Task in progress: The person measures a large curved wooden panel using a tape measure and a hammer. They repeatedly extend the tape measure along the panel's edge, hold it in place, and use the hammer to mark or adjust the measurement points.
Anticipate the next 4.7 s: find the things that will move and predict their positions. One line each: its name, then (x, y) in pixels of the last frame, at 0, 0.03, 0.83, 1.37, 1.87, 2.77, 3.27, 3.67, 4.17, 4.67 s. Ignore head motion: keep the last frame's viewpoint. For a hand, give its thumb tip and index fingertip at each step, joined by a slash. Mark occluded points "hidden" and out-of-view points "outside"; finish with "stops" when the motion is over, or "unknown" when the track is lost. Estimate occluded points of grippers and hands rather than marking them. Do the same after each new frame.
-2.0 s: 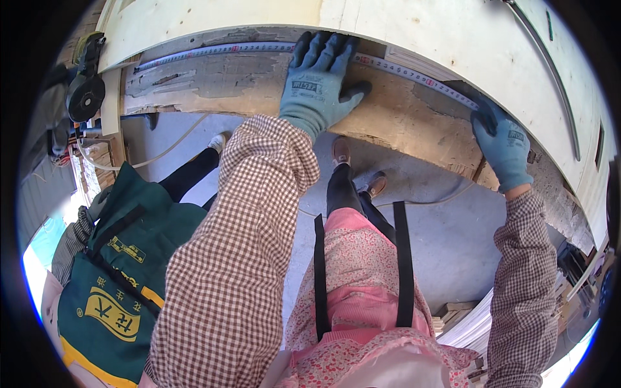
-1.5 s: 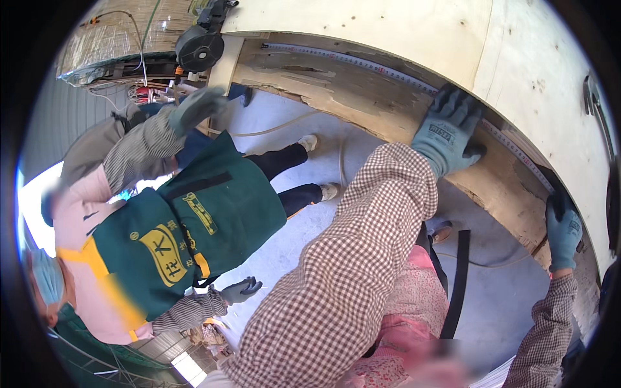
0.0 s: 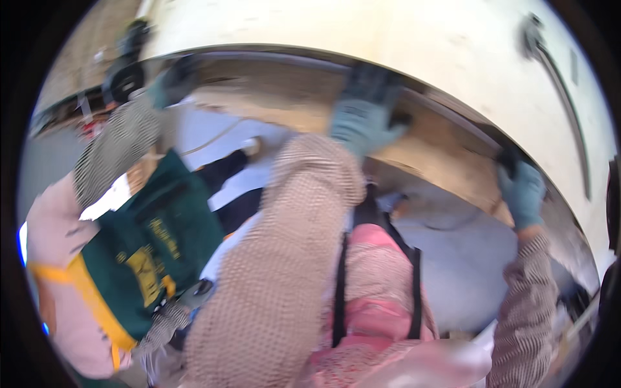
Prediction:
teal and orange tape measure: (415, 87) (411, 85) (412, 90) (410, 87) (410, 92) (503, 330) (561, 345) (547, 343) (585, 300) (586, 295)
left hand: (406, 120)/(398, 77) (405, 118)/(397, 75) (401, 114)/(399, 69) (404, 112)/(399, 66) (402, 115)/(395, 70) (515, 356)/(521, 319) (539, 363)/(538, 354) (537, 342)/(531, 339) (581, 300)/(576, 301) (582, 298)/(578, 300)
right hand: (501, 166)/(513, 166) (501, 164)/(513, 164) (501, 161)/(512, 156) (500, 158)/(513, 160) (496, 160)/(506, 157) (473, 354)/(481, 340) (512, 359)/(513, 353) (533, 339)/(533, 335) (563, 333)/(562, 327) (588, 298)/(587, 292)

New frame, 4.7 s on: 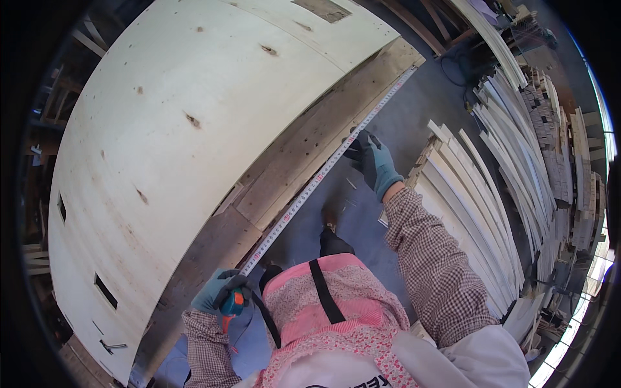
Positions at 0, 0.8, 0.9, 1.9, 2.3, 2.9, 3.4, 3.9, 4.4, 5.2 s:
teal and orange tape measure: (312, 184) (278, 159) (271, 166) (246, 187) stops
left hand: (243, 276)/(249, 286) (195, 267)/(194, 261) (194, 266)/(193, 260) (194, 260)/(190, 253) (193, 257)/(190, 251) stops
right hand: (365, 132)/(355, 133) (341, 111)/(338, 107) (343, 112)/(337, 105) (354, 104)/(338, 89) (356, 100)/(340, 87) (353, 101)/(339, 88) stops

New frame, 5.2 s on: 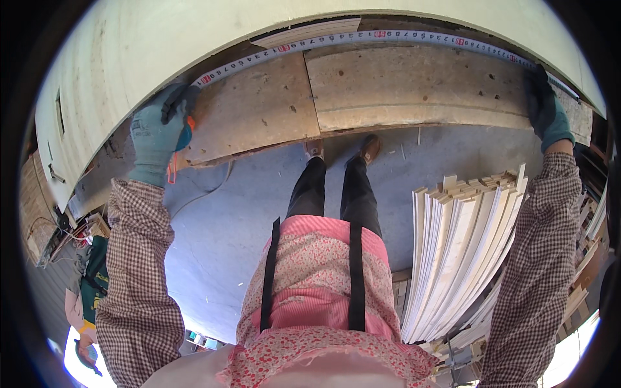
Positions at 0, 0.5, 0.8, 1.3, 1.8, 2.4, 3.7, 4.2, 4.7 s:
teal and orange tape measure: (344, 37) (350, 167) (127, 251) (184, 193) (209, 115) (212, 97) (233, 79) stops
left hand: (184, 102)/(181, 84) (223, 226)/(225, 187) (263, 350)/(288, 326) (154, 194)/(164, 182) (147, 138)/(154, 135) (145, 125)/(156, 125) (142, 128)/(151, 126) stops
right hand: (533, 92)/(532, 67) (562, 146)/(547, 129) (266, 356)/(181, 323) (448, 237)/(432, 164) (537, 136)/(536, 115) (531, 114)/(529, 95) (515, 92)/(515, 70) (507, 88)/(507, 64) (485, 78)/(489, 56)

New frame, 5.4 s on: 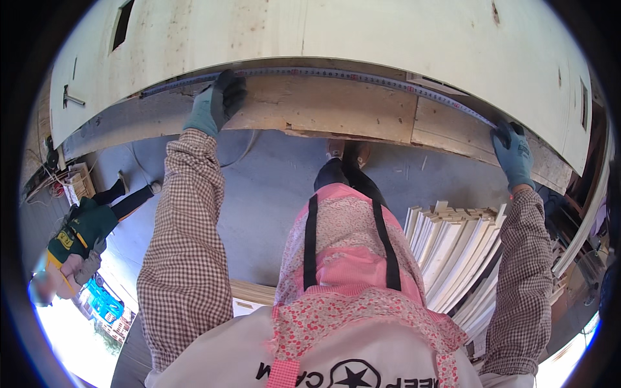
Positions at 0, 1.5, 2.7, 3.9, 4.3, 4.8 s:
teal and orange tape measure: (340, 75) (262, 74) (269, 73) (70, 175) (70, 192) (102, 183)
left hand: (230, 71)/(237, 77) (138, 89)/(117, 93) (147, 87)/(126, 93) (100, 196)/(104, 177) (80, 194)/(82, 186) (88, 192)/(91, 187)
right hand: (496, 132)/(502, 120) (514, 143)/(515, 132) (519, 142)/(524, 134) (115, 224)/(107, 181) (65, 161)/(67, 143) (123, 181)/(123, 161)

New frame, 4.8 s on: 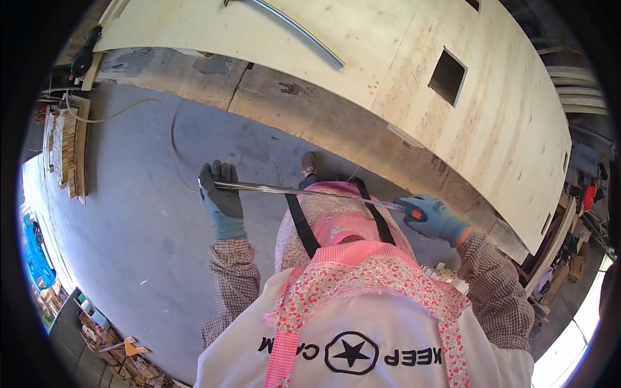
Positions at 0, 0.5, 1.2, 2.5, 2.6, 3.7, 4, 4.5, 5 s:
teal and orange tape measure: (320, 194) (346, 194) (341, 116) (350, 109) (347, 108) (338, 105) stops
left hand: (207, 174)/(214, 169) (264, 145)/(261, 146) (272, 89)/(275, 88) (273, 87)/(266, 75) (271, 86)/(265, 75) (275, 77)/(274, 79) (276, 77)/(275, 78) (269, 77)/(267, 78) (269, 77)/(267, 78)
right hand: (410, 223)/(401, 200) (468, 259)/(468, 247) (454, 195)/(456, 183) (445, 183)/(451, 176) (445, 182)/(450, 175) (447, 184)/(451, 172) (447, 183)/(451, 173) (442, 179)/(446, 167) (440, 179)/(445, 169)

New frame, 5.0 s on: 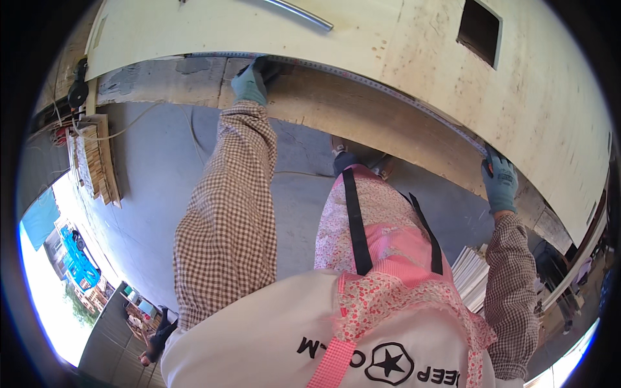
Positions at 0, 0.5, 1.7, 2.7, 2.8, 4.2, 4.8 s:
teal and orange tape measure: (354, 77) (360, 79) (355, 75) (353, 76) (354, 77) (371, 78) (482, 184)
left hand: (263, 57)/(263, 58) (259, 58)/(260, 58) (269, 62)/(262, 58) (264, 60)/(260, 58) (264, 60)/(260, 58) (378, 188)/(397, 171) (402, 215)/(401, 196)
right hand: (485, 163)/(491, 150) (485, 163)/(490, 147) (486, 162)/(491, 147) (486, 162)/(492, 154) (486, 162)/(492, 155) (350, 221)/(362, 208) (404, 190)/(394, 180)

